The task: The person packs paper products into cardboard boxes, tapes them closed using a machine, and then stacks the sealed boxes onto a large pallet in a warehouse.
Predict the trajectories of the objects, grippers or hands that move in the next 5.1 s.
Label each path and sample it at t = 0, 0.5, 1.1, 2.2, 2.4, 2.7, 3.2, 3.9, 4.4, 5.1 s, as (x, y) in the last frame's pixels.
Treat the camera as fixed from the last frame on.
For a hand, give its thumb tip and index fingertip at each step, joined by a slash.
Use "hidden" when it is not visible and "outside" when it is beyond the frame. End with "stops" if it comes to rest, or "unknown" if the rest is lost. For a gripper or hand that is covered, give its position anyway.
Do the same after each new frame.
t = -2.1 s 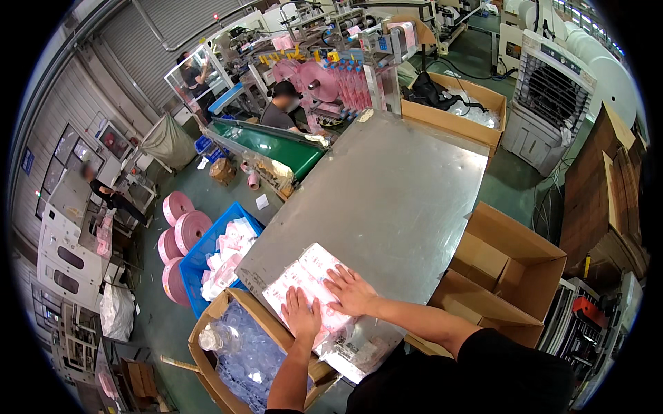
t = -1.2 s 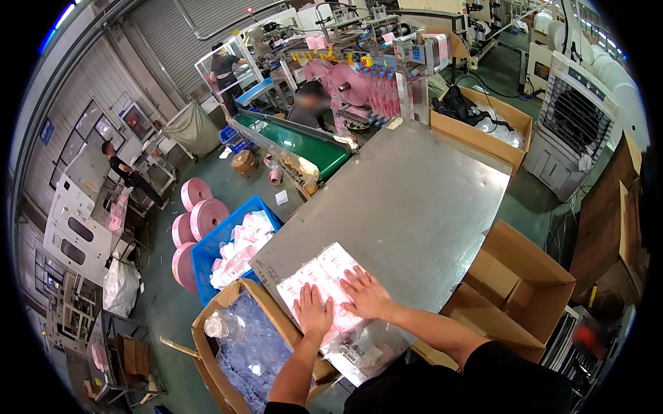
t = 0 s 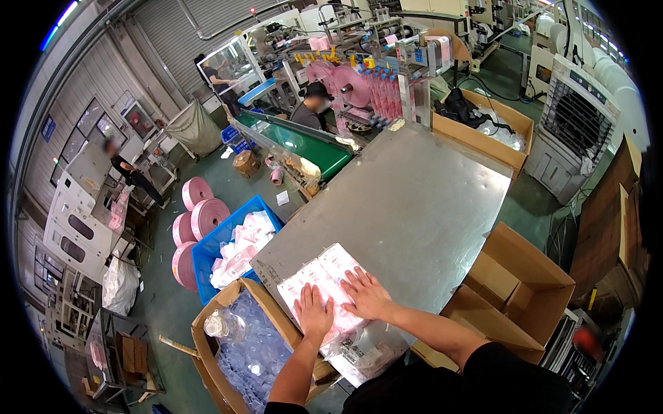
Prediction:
clear plastic adhesive hook: hidden hidden hidden hidden hidden hidden (286, 374) (285, 375) (429, 348) (441, 338)
clear plastic adhesive hook: hidden hidden hidden hidden hidden hidden (243, 382) (262, 390) (381, 361) (367, 402)

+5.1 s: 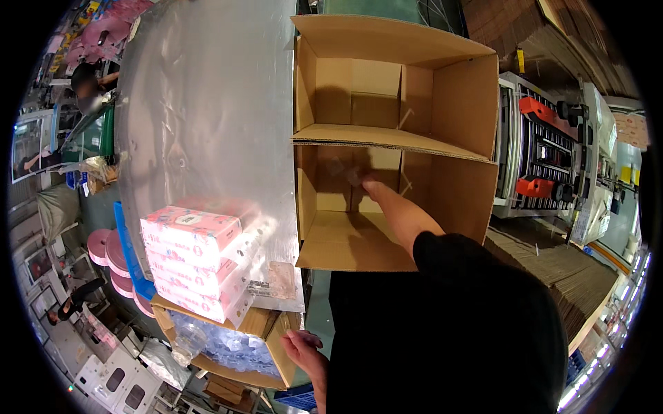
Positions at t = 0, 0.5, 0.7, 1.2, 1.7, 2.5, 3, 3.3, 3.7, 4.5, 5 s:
clear plastic adhesive hook: (354, 176) (341, 162) hidden hidden hidden hidden hidden hidden hidden hidden hidden
clear plastic adhesive hook: (309, 339) (316, 330) (300, 313) (345, 188) (378, 175) hidden hidden hidden hidden hidden hidden
left hand: (287, 331)/(300, 336) (294, 320)/(304, 320) (283, 310)/(291, 301) (284, 294)/(265, 284) (287, 354)/(285, 353) (266, 348)/(258, 348) (275, 337)/(266, 339) (272, 330)/(263, 331) (266, 335)/(260, 335) (277, 327)/(269, 327) (270, 337)/(264, 337)
right hand: (358, 172)/(357, 173) (354, 193)/(357, 193) (322, 217)/(325, 221) (357, 188)/(357, 196) (380, 171)/(379, 176) (351, 194)/(351, 196) (251, 246)/(254, 237) (255, 177)/(253, 163) (287, 193)/(277, 182) stops

